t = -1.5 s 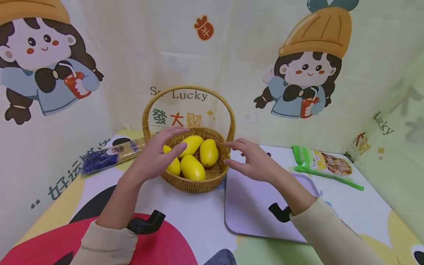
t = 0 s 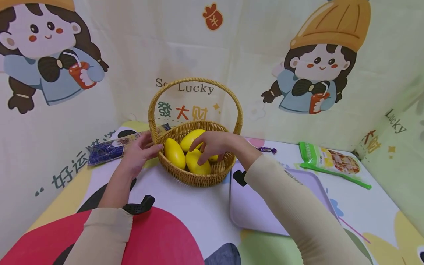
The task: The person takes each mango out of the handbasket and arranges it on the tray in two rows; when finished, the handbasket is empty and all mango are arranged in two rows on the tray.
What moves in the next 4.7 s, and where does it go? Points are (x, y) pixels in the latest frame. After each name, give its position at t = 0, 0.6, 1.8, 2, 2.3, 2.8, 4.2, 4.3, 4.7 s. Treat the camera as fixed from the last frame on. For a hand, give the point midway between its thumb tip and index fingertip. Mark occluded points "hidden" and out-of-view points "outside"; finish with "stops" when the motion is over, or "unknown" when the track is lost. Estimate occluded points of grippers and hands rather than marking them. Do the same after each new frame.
yellow mango: (197, 163) (199, 163) (202, 159) (203, 156) (207, 149) (226, 150) (262, 171) (260, 173) (252, 179)
right hand: (193, 159) (191, 163) (196, 160) (196, 155) (201, 148) (220, 148) (258, 171) (256, 173) (247, 179)

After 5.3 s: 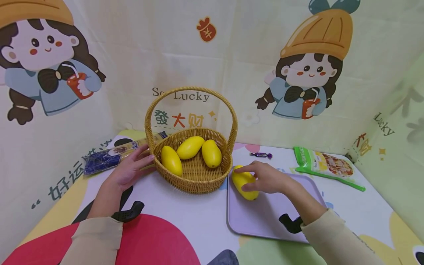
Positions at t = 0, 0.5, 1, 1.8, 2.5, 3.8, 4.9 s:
right hand: (239, 183) (239, 182) (239, 171) (211, 148) (199, 140) (204, 152) (205, 152)

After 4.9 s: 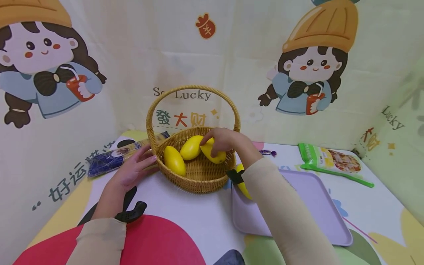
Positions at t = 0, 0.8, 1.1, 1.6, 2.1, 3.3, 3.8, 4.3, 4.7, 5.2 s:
yellow mango: (213, 150) (216, 147) (223, 148) (243, 150) (264, 156) (297, 179) (300, 184) (305, 183) (304, 183) (301, 182)
right hand: (207, 151) (212, 152) (219, 153) (240, 153) (260, 161) (293, 183) (298, 187) (302, 186) (300, 185) (291, 173)

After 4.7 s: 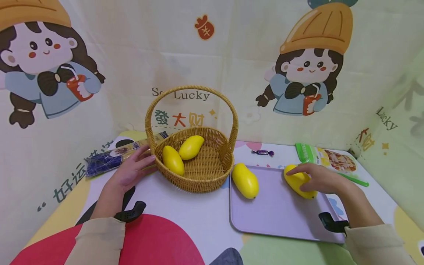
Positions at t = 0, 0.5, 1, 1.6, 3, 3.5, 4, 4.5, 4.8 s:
right hand: (297, 184) (288, 172) (271, 155) (237, 143) (197, 142) (187, 141) (188, 150) stops

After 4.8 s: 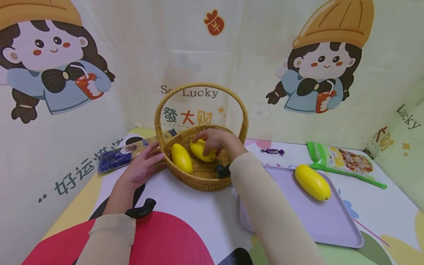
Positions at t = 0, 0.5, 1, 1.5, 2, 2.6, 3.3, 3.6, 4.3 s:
yellow mango: (203, 150) (205, 149) (204, 144) (209, 143) (217, 145) (234, 150) (261, 175) (264, 189) (259, 212)
right hand: (198, 150) (200, 149) (199, 143) (204, 143) (213, 146) (232, 153) (258, 177) (261, 194) (253, 220)

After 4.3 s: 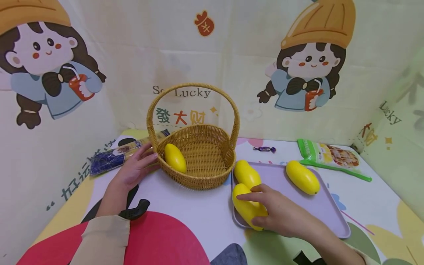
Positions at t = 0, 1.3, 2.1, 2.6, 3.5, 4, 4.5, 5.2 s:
yellow mango: (250, 207) (252, 205) (240, 203) stops
right hand: (244, 214) (250, 211) (238, 177) (212, 157) (184, 141) (174, 148) (168, 158) (169, 164)

